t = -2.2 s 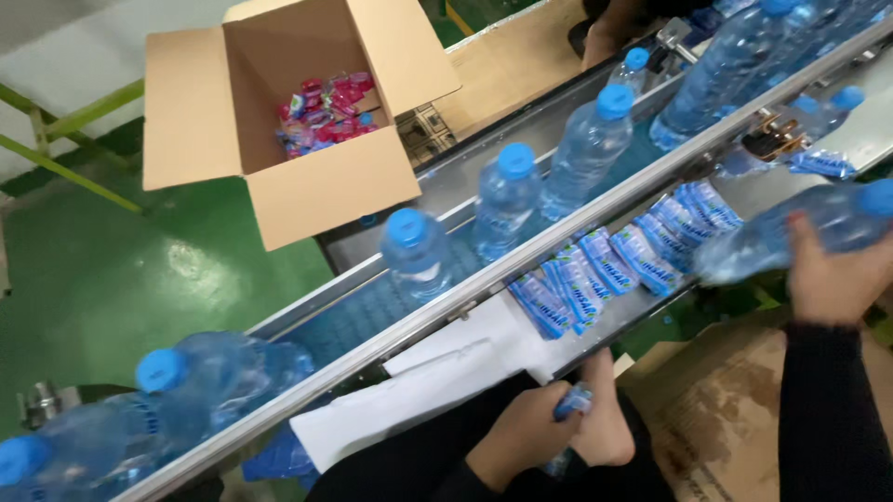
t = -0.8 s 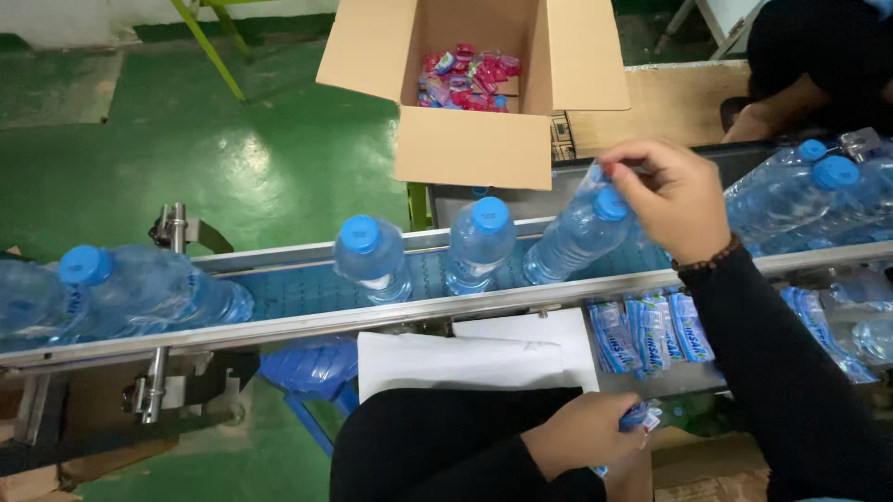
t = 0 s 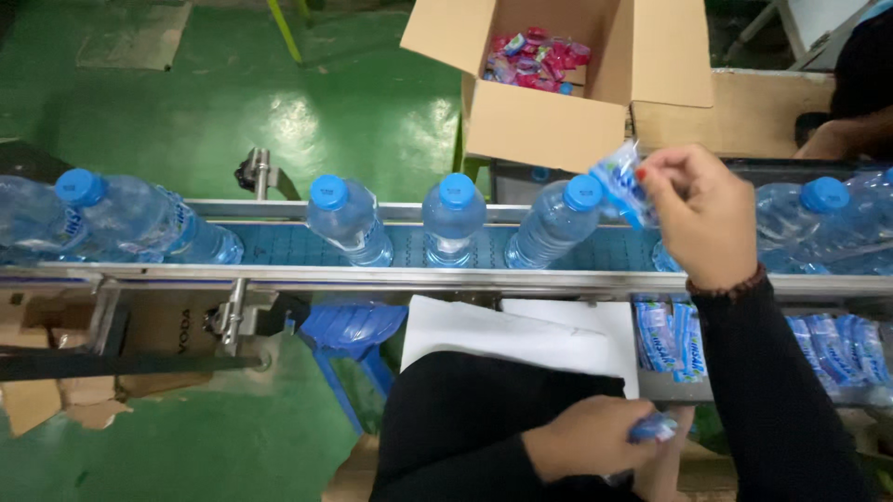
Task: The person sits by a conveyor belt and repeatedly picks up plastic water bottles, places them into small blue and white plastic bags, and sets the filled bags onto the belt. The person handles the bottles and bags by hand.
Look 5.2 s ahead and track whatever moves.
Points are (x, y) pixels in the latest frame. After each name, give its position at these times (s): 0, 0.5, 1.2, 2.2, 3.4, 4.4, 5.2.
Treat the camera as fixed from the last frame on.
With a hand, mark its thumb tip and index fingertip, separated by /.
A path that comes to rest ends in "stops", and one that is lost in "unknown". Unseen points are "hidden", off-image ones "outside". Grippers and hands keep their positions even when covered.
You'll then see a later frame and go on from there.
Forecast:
bunch of blue and white plastic sleeves: (650, 428) (491, 406) (477, 358) (477, 350) (419, 371) (346, 379) (433, 379)
blue and white plastic sleeve: (624, 184) (482, 207) outside stops
blue and white plastic sleeve: hidden hidden hidden (497, 338) (314, 214) outside outside
left hand: (663, 447)/(637, 437) (505, 383)/(522, 377) (498, 343)/(477, 344) (487, 324)/(486, 322) (414, 354)/(419, 327) (331, 350)/(334, 338) (424, 347)/(439, 323)
right hand: (642, 171)/(650, 166) (473, 233)/(521, 171) (510, 369)/(509, 368) (517, 327)/(531, 280) (462, 175)/(459, 193) (273, 273)/(312, 188) (527, 213)/(545, 224)

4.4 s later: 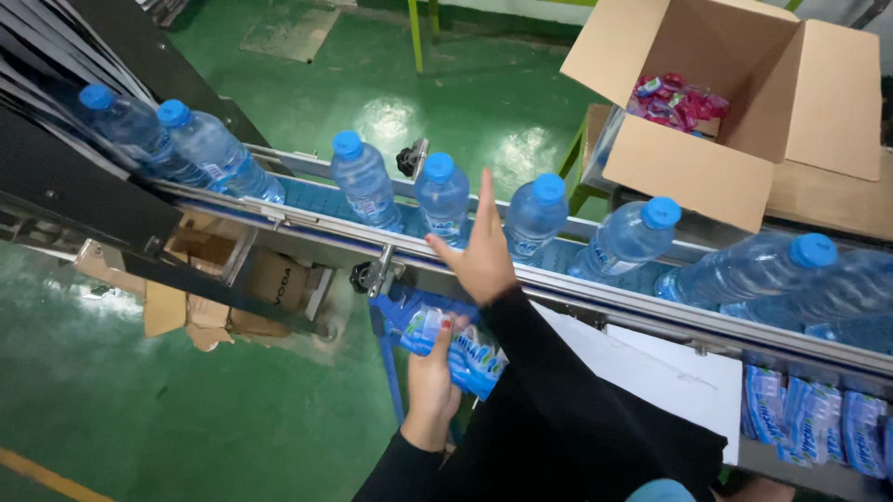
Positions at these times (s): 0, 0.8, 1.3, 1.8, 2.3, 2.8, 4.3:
bunch of blue and white plastic sleeves: (455, 351) (541, 371) (514, 355) (521, 360) (501, 355) (504, 355) (520, 347)
blue and white plastic sleeve: hidden (740, 200) (451, 216) (451, 216) (451, 216) (451, 216) hidden
blue and white plastic sleeve: hidden hidden hidden (601, 297) (540, 217) (477, 233) hidden
left hand: (449, 322)/(451, 313) (543, 338)/(551, 323) (524, 331)/(523, 323) (520, 325)/(526, 314) (494, 326)/(500, 306) (514, 335)/(497, 345) (544, 323)/(537, 311)
right hand: (433, 239)/(487, 175) (686, 235)/(703, 248) (566, 331)/(593, 297) (655, 308)/(645, 312) (525, 219)/(565, 201) (526, 370)/(537, 346) (547, 361)/(564, 336)

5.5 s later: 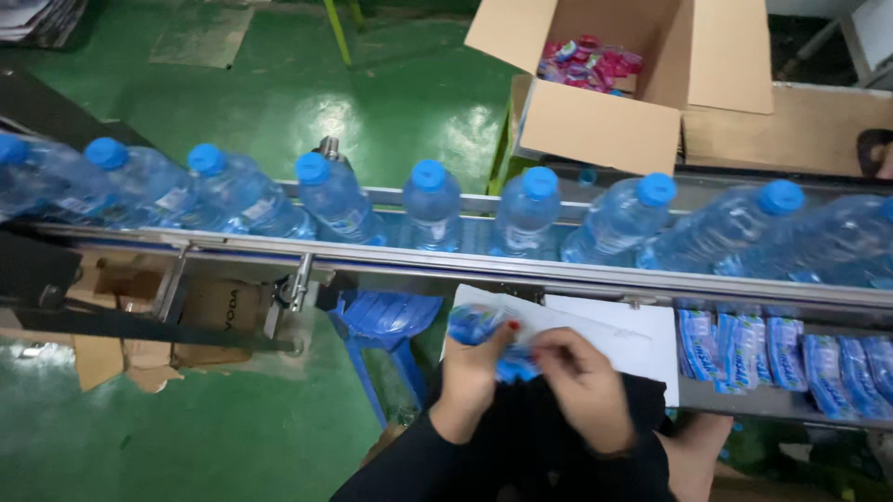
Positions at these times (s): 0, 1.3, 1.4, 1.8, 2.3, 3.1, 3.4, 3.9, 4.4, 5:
bunch of blue and white plastic sleeves: (491, 342) (573, 338) (569, 335) (559, 330) (548, 324) hidden hidden (592, 332) (581, 336) (568, 321)
blue and white plastic sleeve: hidden (749, 251) (714, 179) (613, 192) (529, 234) (423, 226) (389, 232) (425, 224) stops
blue and white plastic sleeve: hidden hidden hidden hidden hidden (738, 193) (671, 234) (601, 238) stops
blue and white plastic sleeve: hidden hidden hidden hidden hidden hidden hidden (615, 340) (726, 190) (656, 245)
left hand: (509, 324)/(503, 317) (570, 305)/(576, 291) (570, 301)/(577, 293) (559, 292)/(566, 286) (555, 293)/(552, 295) (450, 220)/(384, 201) (412, 222)/(350, 210) (607, 306)/(612, 302) (579, 302)/(589, 289) (587, 304)/(585, 305)
right hand: (544, 356)/(540, 348) (762, 259)/(749, 270) (716, 214)/(724, 215) (596, 204)/(650, 172) (577, 306)/(621, 250) (743, 214)/(785, 214) (655, 236)/(737, 202) (612, 339)/(620, 328) (740, 221)/(745, 225) (593, 353)/(602, 334)

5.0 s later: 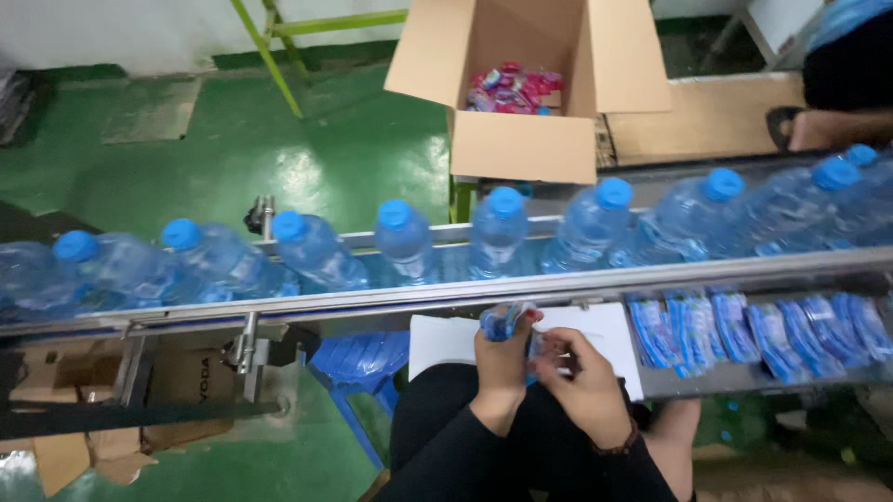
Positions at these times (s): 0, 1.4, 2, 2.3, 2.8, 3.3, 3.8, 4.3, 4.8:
bunch of blue and white plastic sleeves: (516, 335) (635, 342) (610, 330) (608, 354) (594, 349) (602, 347) hidden hidden hidden
blue and white plastic sleeve: hidden (818, 213) (761, 236) (761, 236) hidden hidden hidden hidden hidden
blue and white plastic sleeve: hidden hidden (634, 348) outside (808, 223) (808, 223) hidden hidden hidden
blue and white plastic sleeve: hidden hidden hidden hidden hidden hidden outside (799, 218) (799, 218)
left hand: (531, 315)/(529, 316) (617, 313)/(625, 298) (615, 309)/(615, 309) (617, 329)/(631, 324) (606, 322)/(621, 324) (604, 320)/(612, 313) (625, 315)/(638, 314) (627, 328)/(635, 320) (633, 335)/(641, 325)
right hand: (544, 362)/(550, 342) (816, 217)/(803, 232) (645, 340)/(642, 337) outside (785, 210)/outside (634, 360)/(635, 346) outside (719, 246)/(811, 227) (752, 366)/(771, 349)

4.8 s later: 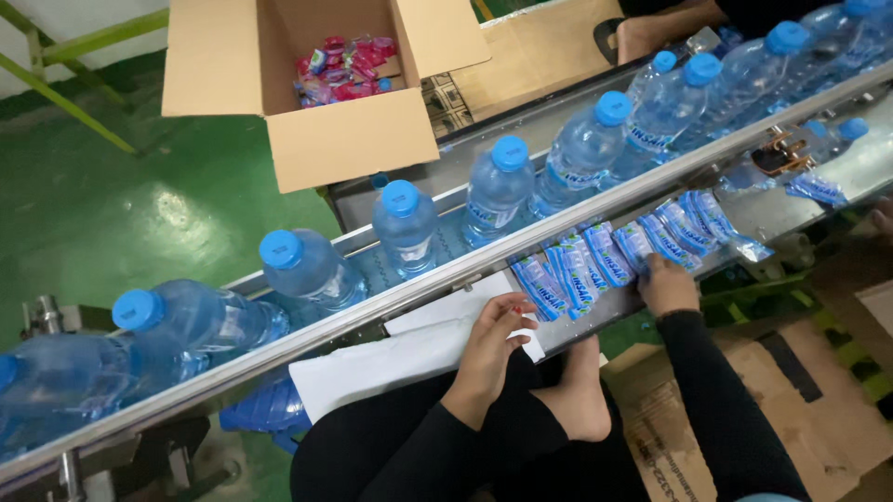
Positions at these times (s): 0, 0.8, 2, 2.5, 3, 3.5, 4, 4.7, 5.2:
bunch of blue and white plastic sleeves: (639, 248) (666, 259) (477, 328) (455, 320) (470, 319) (455, 319) (474, 322) (479, 327) (538, 404)
blue and white plastic sleeve: hidden hidden (628, 195) (409, 246) stops
blue and white plastic sleeve: hidden hidden hidden hidden (581, 199) (483, 213) stops
blue and white plastic sleeve: hidden hidden hidden hidden hidden hidden (612, 236) (591, 175) (91, 445)
left hand: (518, 310)/(524, 295) (534, 311)/(540, 304) (480, 307)/(493, 288) (465, 287)/(467, 290) (474, 293)/(478, 275) (463, 287)/(462, 291) (489, 298)/(493, 291) (492, 306)/(496, 298) (550, 421)/(532, 394)
right hand: (640, 280)/(651, 259) (665, 266)/(666, 258) (646, 203)/(634, 217) (480, 240)/(532, 189) (595, 205)/(591, 223) (470, 246)/(518, 184) (670, 212)/(660, 215) (557, 178)/(643, 138) (591, 342)/(620, 321)

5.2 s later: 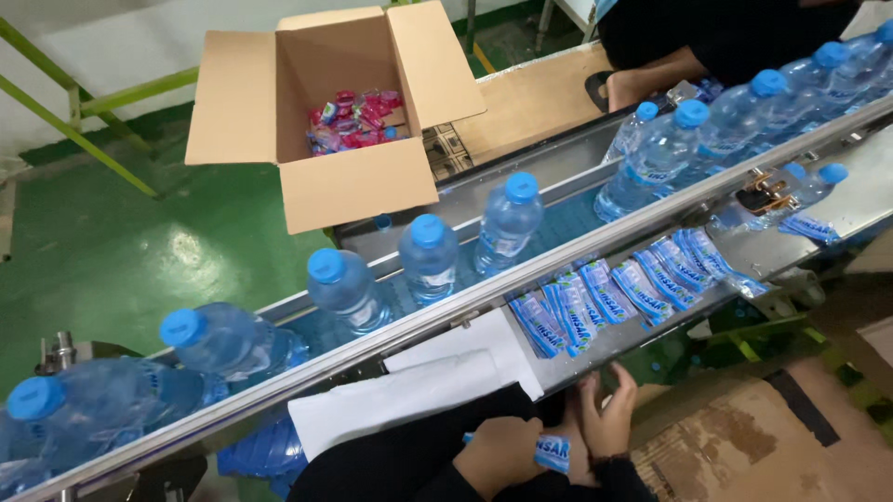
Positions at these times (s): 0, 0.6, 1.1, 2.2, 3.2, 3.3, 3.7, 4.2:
bunch of blue and white plastic sleeves: (537, 450) (542, 451) (547, 453) (543, 447) (543, 440) (544, 440) (544, 433) (544, 407)
left hand: (550, 468)/(532, 440) (556, 459)/(538, 440) (557, 462)/(541, 442) (548, 455)/(537, 435) (541, 442)/(537, 432) (542, 444)/(537, 430) (537, 430)/(535, 428) (544, 406)/(557, 413)
right hand: (590, 384)/(618, 362) (609, 382)/(641, 373) (577, 410)/(599, 395) (577, 410)/(596, 396) (547, 446)/(542, 423) (549, 444)/(542, 422) (547, 439)/(543, 421) (574, 442)/(572, 409)

